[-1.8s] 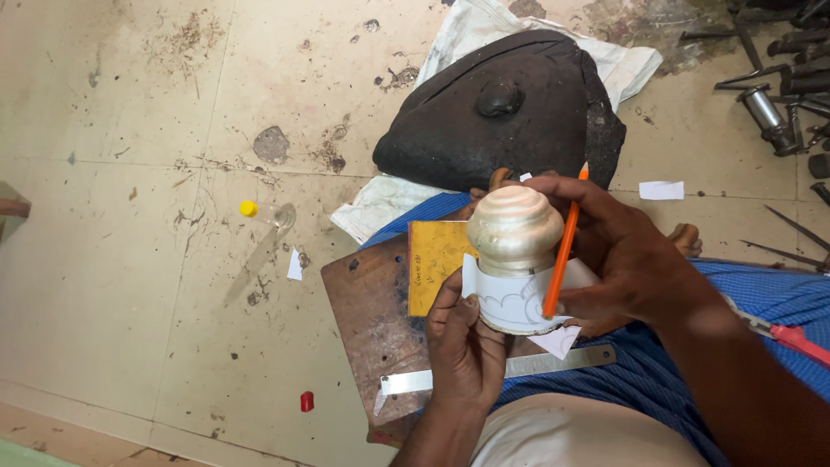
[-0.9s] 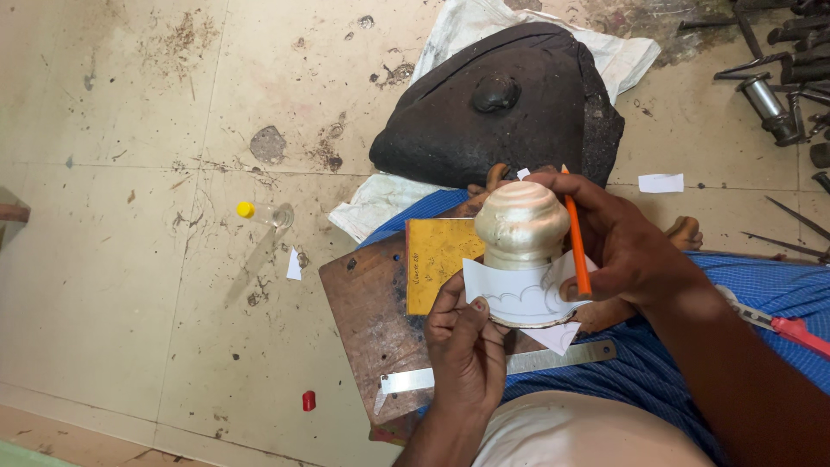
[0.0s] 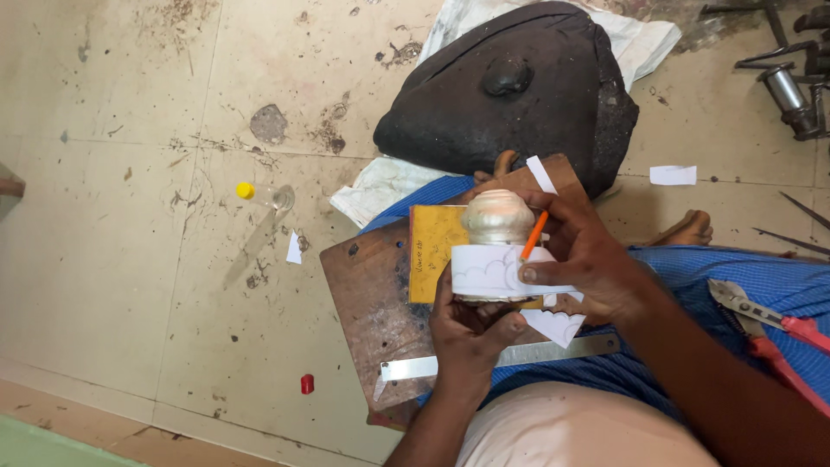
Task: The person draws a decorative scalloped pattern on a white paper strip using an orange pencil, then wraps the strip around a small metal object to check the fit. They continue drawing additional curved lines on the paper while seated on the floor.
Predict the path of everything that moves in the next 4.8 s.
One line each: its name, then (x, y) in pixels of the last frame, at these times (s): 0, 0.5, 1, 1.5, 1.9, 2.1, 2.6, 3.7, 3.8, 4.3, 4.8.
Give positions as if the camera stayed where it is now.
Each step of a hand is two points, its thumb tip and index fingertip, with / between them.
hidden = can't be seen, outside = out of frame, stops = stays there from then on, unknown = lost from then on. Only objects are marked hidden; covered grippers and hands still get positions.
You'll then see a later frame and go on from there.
small silver metal ornament: (497, 240) (480, 246) (456, 274) (430, 341) (452, 350) (449, 348) (425, 329) (414, 329) stops
white paper strip with scalloped drawing: (506, 272) (489, 286) (532, 252) (578, 285) (554, 275) (549, 279) (483, 256) (481, 237) (482, 236) (485, 238) (482, 247)
orange pencil: (537, 230) (518, 242) (615, 322) (698, 332) (633, 265) (602, 265) (520, 220) (510, 249) (512, 248) stops
left hand: (517, 315)/(477, 258) (512, 307)/(446, 250) (454, 319)/(411, 255) (436, 376)/(425, 317) (449, 402)/(445, 328) (448, 395)/(444, 326) (440, 336)/(425, 290) (439, 264)/(435, 228) (442, 268)/(441, 228) (454, 280)/(453, 227) (452, 280)/(455, 228)
right hand: (525, 277)/(516, 204) (502, 295)/(504, 213) (584, 302)/(580, 274) (640, 332)/(629, 307) (604, 283)/(617, 271) (585, 276)/(585, 266) (518, 218)/(488, 210) (485, 256)/(490, 225) (481, 258)/(491, 220) (487, 264)/(482, 217) (517, 260)/(478, 228)

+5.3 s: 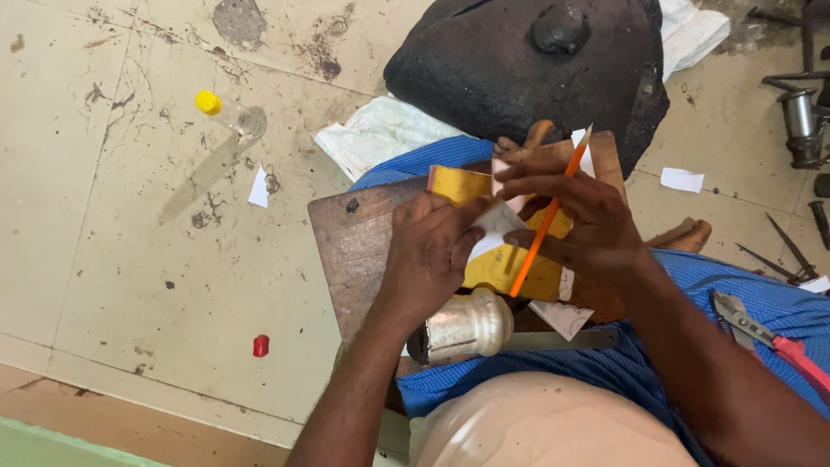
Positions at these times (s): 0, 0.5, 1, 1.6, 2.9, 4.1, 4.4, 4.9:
orange pencil: (552, 210) (561, 193) (652, 213) (589, 267) (581, 269) (595, 250) (594, 248) (592, 233)
left hand: (481, 235)/(485, 197) (495, 227)/(485, 180) (476, 254)/(490, 216) (477, 263)/(492, 222) stops
right hand: (512, 235)/(509, 186) (529, 202)/(534, 175) (626, 199)/(572, 210) (526, 264)/(534, 252) (520, 265)/(524, 259) (533, 242)/(536, 237) (534, 238)/(537, 229) (534, 219)/(537, 212)

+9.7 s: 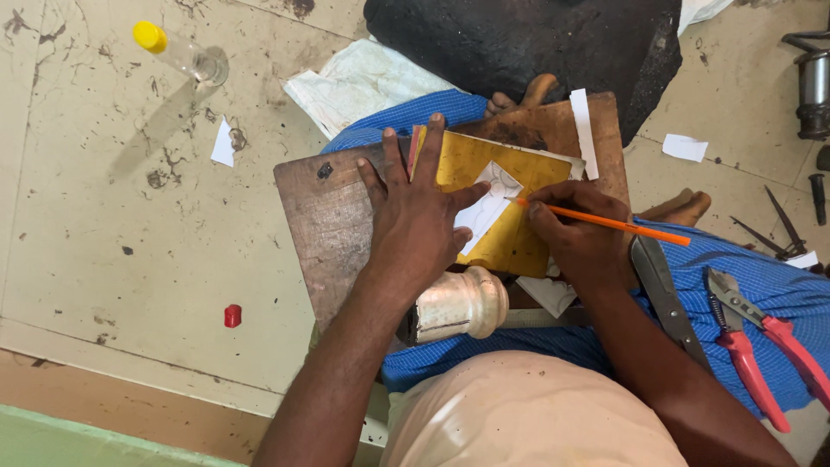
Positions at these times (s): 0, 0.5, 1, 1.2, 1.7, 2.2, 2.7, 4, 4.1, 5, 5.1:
orange pencil: (597, 219) (610, 229) (588, 242) (583, 245) (568, 257) (595, 227) (588, 227) (576, 223) (578, 224) (584, 223) (586, 224)
right hand: (535, 206)/(536, 198) (546, 216)/(540, 209) (531, 221)/(530, 215) (525, 230)/(523, 223) (506, 245)/(511, 240) (538, 208)/(540, 200) (527, 211)/(529, 203) (519, 206)/(523, 196) (520, 209)/(522, 200) (529, 206)/(529, 197) (530, 206)/(530, 197)

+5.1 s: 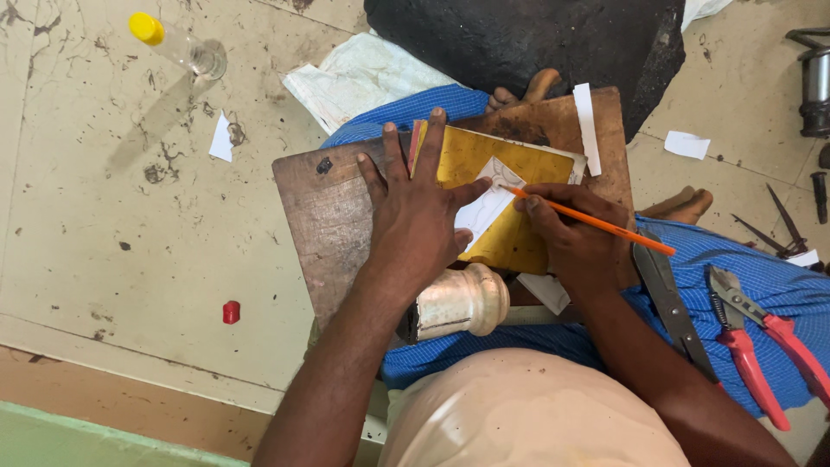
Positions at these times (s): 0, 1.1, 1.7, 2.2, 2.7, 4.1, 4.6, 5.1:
orange pencil: (586, 218) (589, 226) (583, 236) (575, 244) (566, 253) (586, 230) (629, 201) (604, 165)
right hand: (529, 200)/(529, 191) (534, 205)/(533, 195) (530, 216)/(528, 206) (517, 230)/(516, 220) (501, 243)/(508, 233) (531, 213)/(530, 203) (567, 186)/(561, 172) (532, 169)/(533, 159)

